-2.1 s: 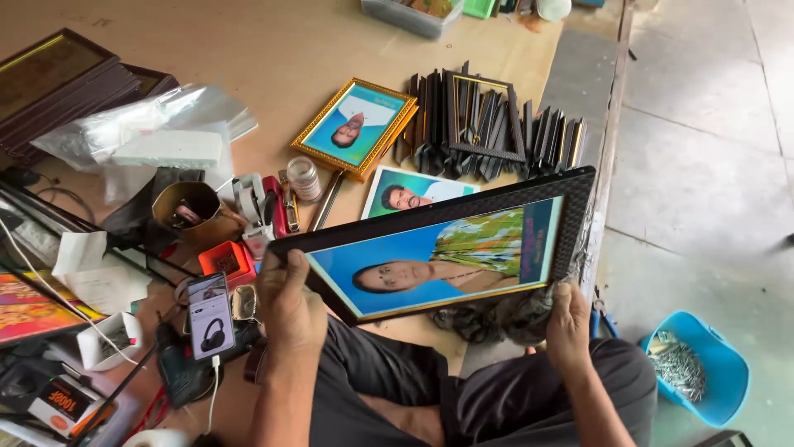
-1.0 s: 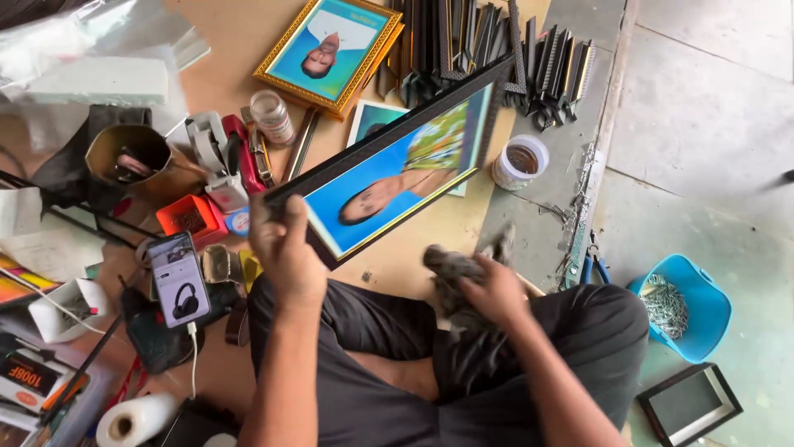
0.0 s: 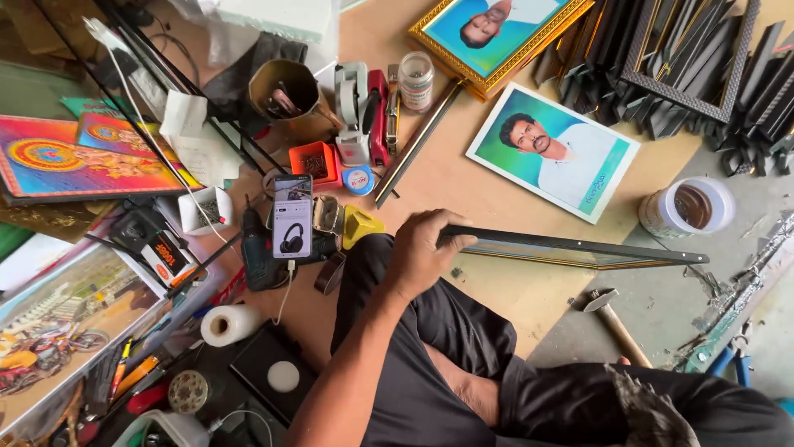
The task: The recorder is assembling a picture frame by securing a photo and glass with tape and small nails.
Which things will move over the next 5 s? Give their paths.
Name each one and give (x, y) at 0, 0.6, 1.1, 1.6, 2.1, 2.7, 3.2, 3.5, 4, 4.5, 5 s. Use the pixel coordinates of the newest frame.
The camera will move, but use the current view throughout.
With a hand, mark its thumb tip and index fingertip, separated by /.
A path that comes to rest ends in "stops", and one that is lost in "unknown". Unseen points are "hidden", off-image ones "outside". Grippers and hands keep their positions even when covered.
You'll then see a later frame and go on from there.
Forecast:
black-framed portrait of a woman: (571, 250) (580, 257) (589, 257) (594, 257) (607, 263) (580, 252) (569, 250) (589, 254) (583, 258) stops
wooden-handled hammer: (623, 335) (643, 351) (680, 338) stops
white-rimmed plastic jar: (687, 209) (687, 209) (725, 215) (715, 281) (711, 281) stops
left hand: (474, 236)/(467, 224) (498, 255)/(492, 234) (510, 249)/(502, 233) (507, 245)/(503, 228) (510, 250)/(504, 230) (494, 242)/(490, 226) (492, 240)/(489, 223) (496, 243)/(492, 230) (493, 244)/(487, 229) (494, 239)/(489, 232) (493, 238)/(490, 233)
right hand: (679, 434)/(684, 420) (621, 337)/(636, 326) (702, 254)/(727, 222) (717, 273)/(723, 280) unknown

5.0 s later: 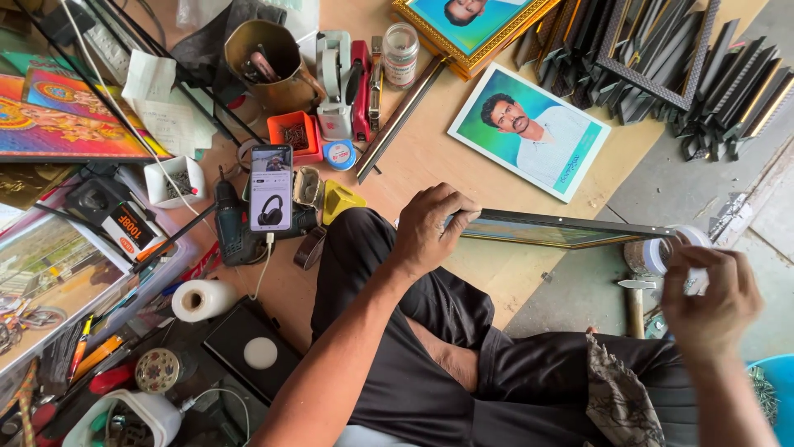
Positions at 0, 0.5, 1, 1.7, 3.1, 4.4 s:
wooden-handled hammer: (636, 310) (640, 312) (637, 315) (658, 316) (557, 257) (526, 255)
right hand: (678, 260)/(685, 255) (630, 312)/(641, 299) (633, 309)/(646, 297) (617, 306)/(608, 291) (561, 289)/(566, 254) (571, 286)/(572, 261)

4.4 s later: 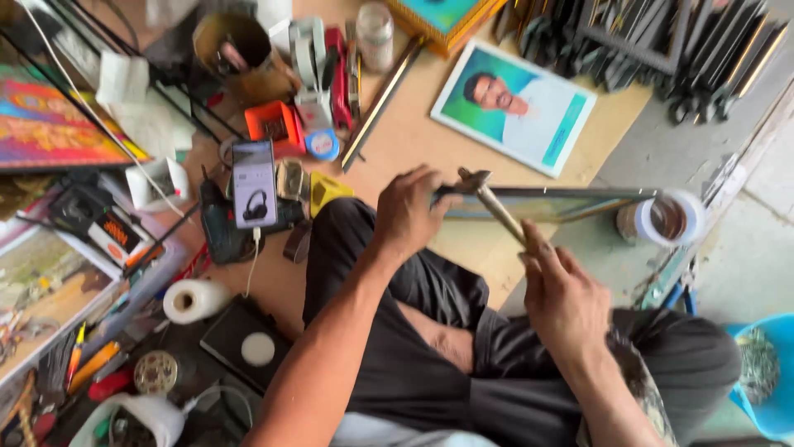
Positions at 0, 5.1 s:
wooden-handled hammer: (515, 230) (539, 278)
left hand: (459, 197)/(447, 182) (246, 359)/(243, 336)

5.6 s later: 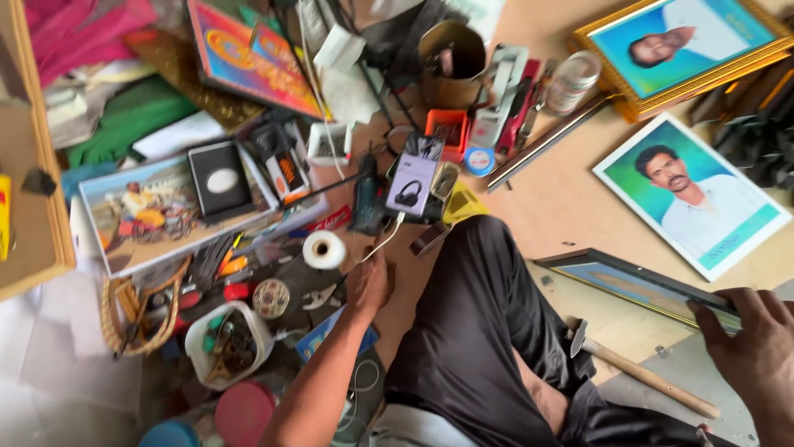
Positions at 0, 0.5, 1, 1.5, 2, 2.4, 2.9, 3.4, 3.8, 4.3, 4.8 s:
black-framed portrait of a woman: (664, 292) (682, 297) (688, 306) (709, 322) (648, 324) (658, 344) (677, 334) stops
black tape roll: hidden hidden hidden (386, 340) (579, 194) (659, 231) (717, 269) (690, 278) (705, 282) stops
teal and black cordless drill: (368, 202) (368, 202) (373, 213) (389, 235) stops
left hand: (381, 263)/(380, 236) (377, 236)/(374, 240) (371, 254)/(374, 247) (372, 332)/(371, 328) (574, 236)/(577, 222) (653, 257)/(648, 251) (680, 278)/(681, 267) (702, 304)/(715, 277) (674, 288)/(705, 274) (701, 288)/(712, 276) (681, 270)/(697, 275)
right hand: (699, 304)/(723, 306) (697, 310)/(724, 306) (698, 314)/(727, 307) (708, 322)/(731, 321) (650, 324)/(675, 319) (683, 355)/(736, 320) (717, 273)/(776, 228) (735, 260)/(704, 247) (778, 265)/(705, 249) (769, 265)/(711, 269) (780, 277)/(711, 246)

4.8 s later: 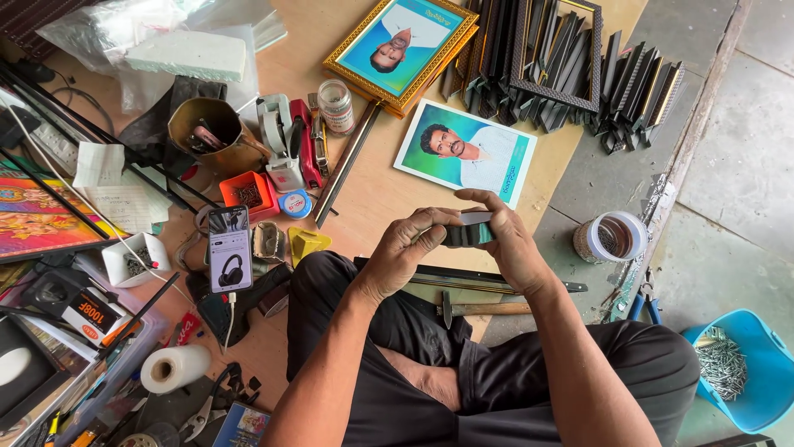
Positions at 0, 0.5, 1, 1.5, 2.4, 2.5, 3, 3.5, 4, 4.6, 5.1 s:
black tape roll: (469, 230) (464, 230) (469, 226) (463, 226) (450, 231) (452, 231) (453, 229) (446, 206) (440, 204) (446, 208) (438, 218)
left hand: (444, 230)/(460, 226) (448, 240)/(460, 230) (443, 228)/(463, 223) (447, 234)/(462, 219) (447, 241)/(447, 235) (448, 242)/(448, 237) (440, 239)/(444, 236) (440, 236)/(453, 207) (453, 233)/(457, 204) (452, 238)/(461, 201) (448, 232)/(448, 221)
right hand: (498, 205)/(461, 198) (498, 199)/(469, 202) (517, 194)/(484, 212) (501, 196)/(483, 218) (465, 204)/(477, 219) (464, 202)/(478, 221) (468, 201)/(476, 217) (480, 204)/(477, 190) (470, 225)/(473, 209) (468, 234)/(478, 228) (463, 244)/(471, 228)

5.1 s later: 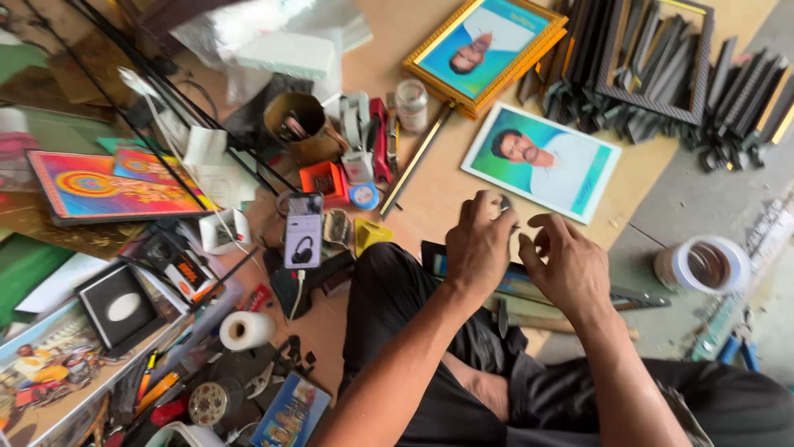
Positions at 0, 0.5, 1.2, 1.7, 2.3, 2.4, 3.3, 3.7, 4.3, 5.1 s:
black-framed portrait of a woman: (527, 286) (527, 286) (527, 286) (527, 286) (474, 281) (475, 274) (457, 271) (456, 271) (474, 262) (460, 259)
black tape roll: (499, 214) (383, 212) (508, 252) (508, 263) (484, 268) (482, 264) (461, 263) (462, 260) (465, 230) (465, 235)
left hand: (508, 229)/(508, 217) (382, 190)/(378, 190) (399, 214)/(401, 212) (392, 231)/(400, 235) (395, 238)/(403, 241) (396, 238)/(404, 241) (397, 245)/(405, 246) (400, 241)/(419, 239) (406, 226)/(413, 224) (448, 236)/(380, 207)
right hand: (522, 242)/(532, 227) (487, 261)/(508, 230) (514, 266)/(527, 250) (507, 277)/(520, 256) (476, 271)/(469, 245) (474, 269)/(469, 247) (446, 258)/(449, 247) (449, 256)/(451, 244) (447, 224)/(450, 213) (448, 231)/(453, 218)

